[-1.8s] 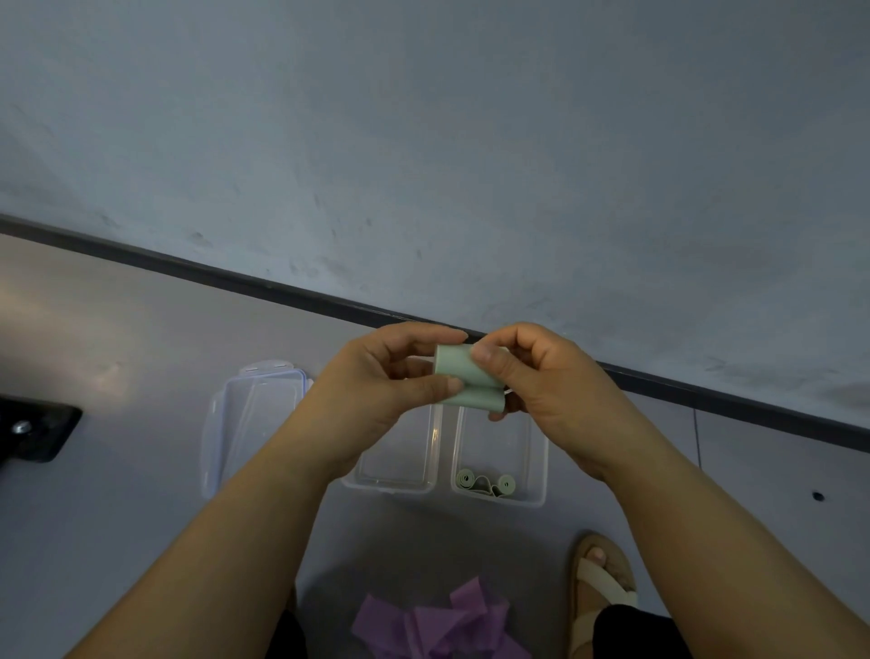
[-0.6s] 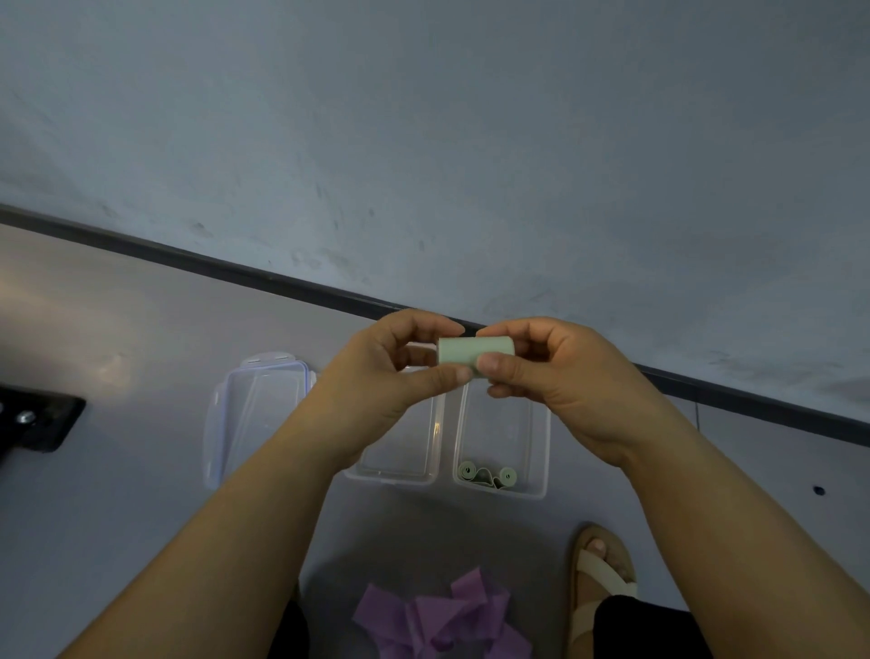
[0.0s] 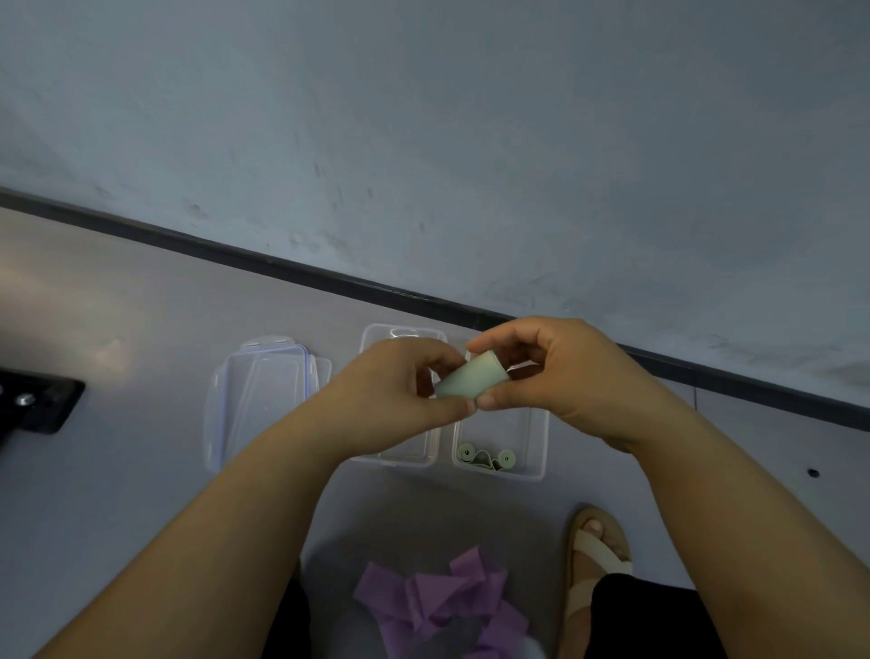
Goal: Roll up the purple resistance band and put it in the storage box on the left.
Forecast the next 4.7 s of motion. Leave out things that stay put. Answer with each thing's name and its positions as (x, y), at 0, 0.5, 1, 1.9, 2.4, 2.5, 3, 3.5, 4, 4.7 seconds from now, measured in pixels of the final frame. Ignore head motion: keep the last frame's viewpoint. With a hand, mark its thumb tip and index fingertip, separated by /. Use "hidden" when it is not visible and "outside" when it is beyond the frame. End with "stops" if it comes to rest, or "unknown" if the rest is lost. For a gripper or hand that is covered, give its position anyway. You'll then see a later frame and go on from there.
light green resistance band: (472, 376) (513, 389) (544, 430) (540, 431) (525, 454) (521, 459) (516, 468) (522, 470) (521, 464) (499, 462)
left hand: (480, 400)/(480, 377) (520, 410)/(518, 372) (541, 432)/(538, 424) (521, 446)/(517, 433) (500, 453)/(502, 453) (500, 453)/(501, 456) (500, 453)/(503, 454) (500, 455)/(499, 459) (504, 452)/(503, 442) (481, 444)/(484, 442)
right hand: (472, 399)/(461, 346) (521, 365)/(520, 368) (550, 423)/(547, 416) (546, 427)/(537, 413) (532, 441)/(520, 439) (530, 444)/(518, 444) (525, 459)/(517, 455) (535, 446)/(526, 446) (529, 442)/(517, 441) (498, 461)/(494, 456)

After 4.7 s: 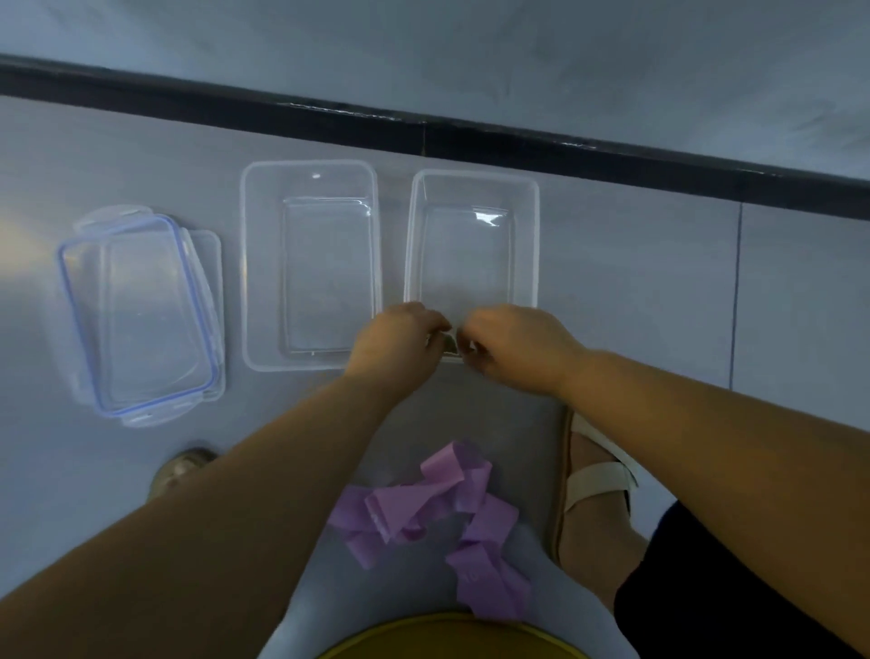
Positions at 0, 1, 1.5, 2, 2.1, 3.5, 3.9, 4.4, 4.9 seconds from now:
light green resistance band: (469, 345) (502, 339) stops
purple resistance band: (435, 489) (401, 446) outside outside hidden hidden hidden outside outside
purple resistance band: (370, 519) (361, 491) outside outside outside (329, 622) (325, 610) (378, 608) (370, 490)
left hand: (438, 328)/(445, 322) (366, 448)/(363, 450) unknown
right hand: (464, 348)/(459, 341) (391, 428)/(405, 442) unknown

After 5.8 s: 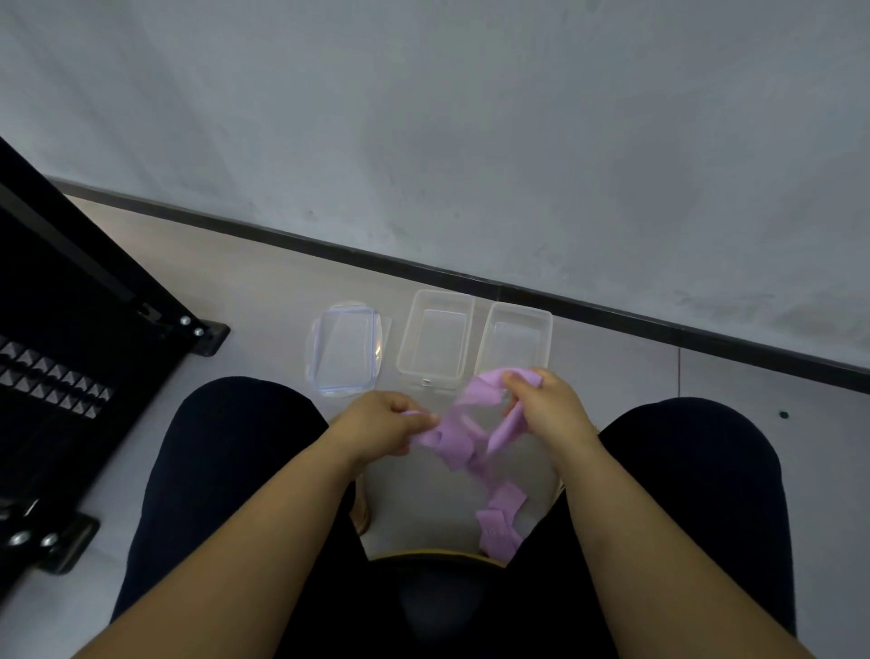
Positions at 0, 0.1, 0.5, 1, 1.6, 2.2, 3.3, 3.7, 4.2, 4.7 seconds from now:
purple resistance band: (492, 405) (472, 407) (547, 389) (505, 386) (488, 247) (471, 240) (478, 222) (477, 242) (443, 250) (469, 242)
purple resistance band: (449, 440) (434, 434) (392, 421) (424, 480) stops
left hand: (436, 417)/(428, 427) (433, 387)/(433, 399) (384, 399)/(388, 411) (441, 391)/(433, 361) (433, 224)/(436, 216) (431, 242)/(443, 243) (410, 223)/(418, 223) (408, 237)/(415, 238) (451, 232)/(455, 236) (449, 219)/(452, 221)
right hand: (504, 372)/(496, 380) (470, 385)/(455, 387) (575, 347)/(558, 350) (505, 338)/(492, 347) (511, 241)/(513, 241) (477, 230)/(486, 228) (519, 219)/(512, 209) (519, 215)/(518, 227) (443, 242)/(455, 240) (483, 224)/(470, 217)

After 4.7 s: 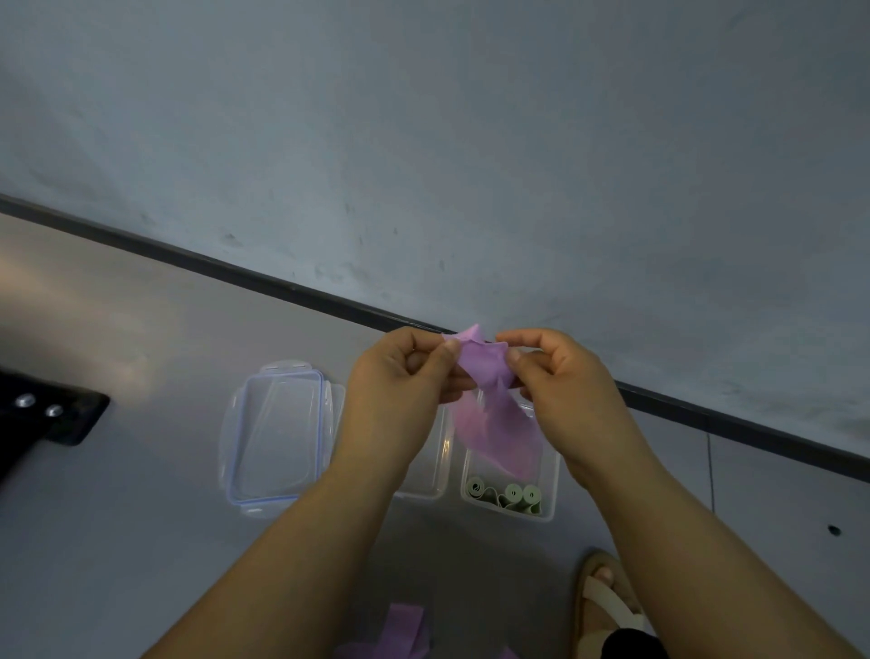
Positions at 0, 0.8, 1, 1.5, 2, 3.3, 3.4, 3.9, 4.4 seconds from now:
purple resistance band: (489, 387) (494, 374) (492, 389) (483, 358) (483, 398) (482, 374) (489, 379) (484, 385) (492, 393)
left hand: (452, 340)/(459, 350) (464, 344)/(470, 352) (467, 344)/(474, 352) (456, 333)/(466, 336) (480, 351)/(465, 330) (453, 341)/(464, 344) (468, 342)/(460, 324) (470, 354)/(477, 351) (480, 353)/(493, 347)
right hand: (510, 345)/(492, 340) (509, 332)/(495, 347) (501, 327)/(486, 344) (486, 369)/(495, 302) (494, 354)/(496, 325) (497, 343)/(489, 347) (496, 344)/(489, 350) (504, 346)/(493, 335) (511, 347)/(492, 345)

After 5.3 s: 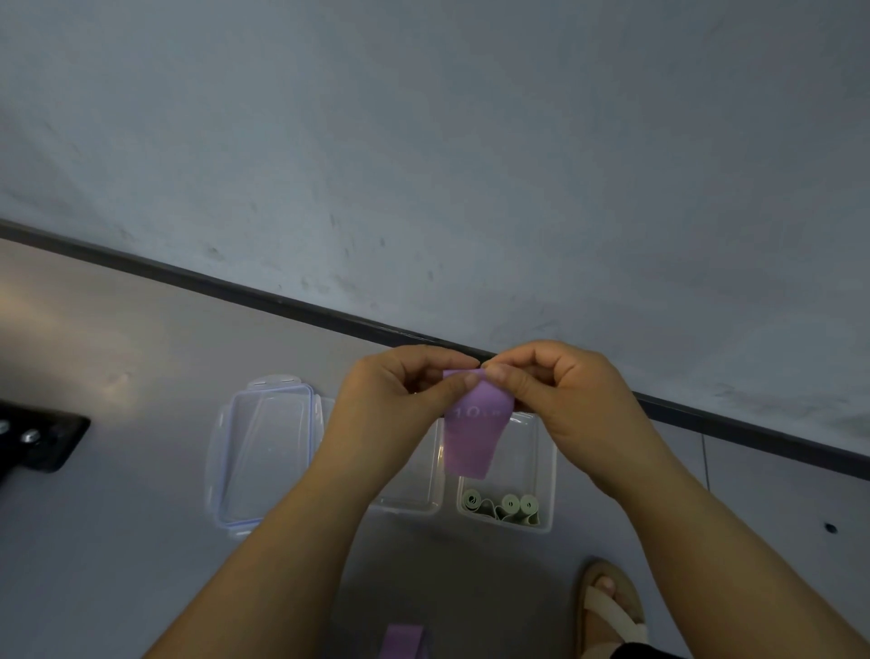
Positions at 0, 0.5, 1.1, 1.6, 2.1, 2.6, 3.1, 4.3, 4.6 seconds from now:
purple resistance band: (476, 416) (470, 414) (461, 416) (483, 407) (456, 411) (480, 413) (460, 406) (475, 474) (475, 478)
left hand: (471, 374)/(480, 361) (472, 381)/(483, 367) (470, 371)/(476, 356) (475, 369)/(479, 352) (469, 372)/(472, 358) (477, 373)/(475, 355) (472, 378)/(470, 361) (505, 443)/(518, 449) (516, 446)/(518, 454)
right hand: (486, 364)/(478, 368) (485, 375)/(479, 364) (489, 373)/(477, 356) (490, 370)/(486, 357) (487, 368)/(483, 352) (490, 371)/(488, 355) (488, 373)/(483, 359) (498, 511)/(453, 409) (502, 513)/(456, 409)

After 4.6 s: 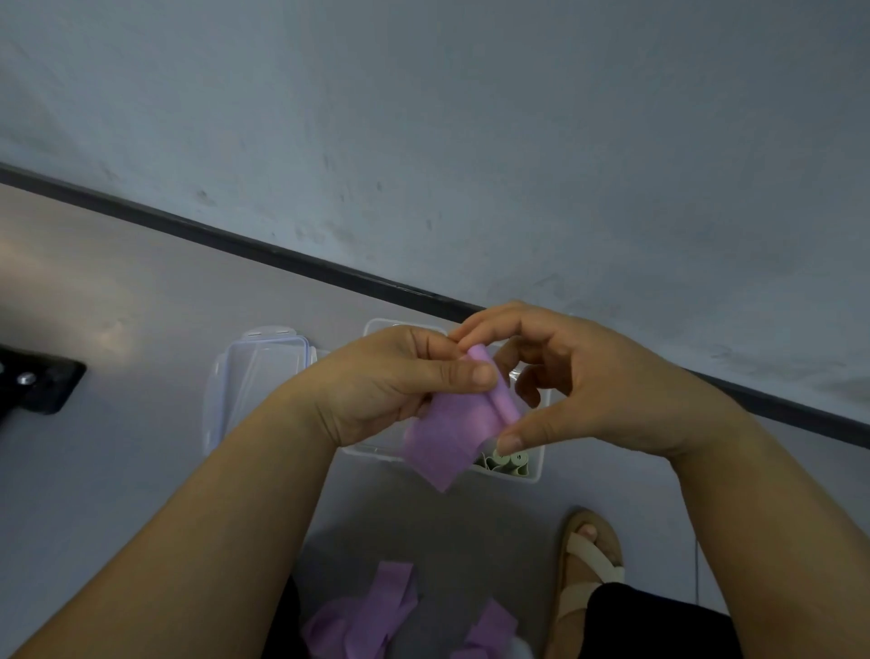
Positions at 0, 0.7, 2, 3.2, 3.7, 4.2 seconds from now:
purple resistance band: (462, 414) (465, 336) (480, 332) (463, 371) (471, 388) (478, 393)
left hand: (505, 380)/(508, 393) (476, 307)/(487, 289) (478, 308)/(483, 291) (490, 339)/(492, 341) (495, 351)/(510, 379) (501, 382)/(517, 387)
right hand: (488, 448)/(446, 347) (492, 296)/(490, 296) (491, 311)/(497, 287) (469, 402)/(452, 305) (490, 417)/(450, 321) (510, 412)/(469, 323)

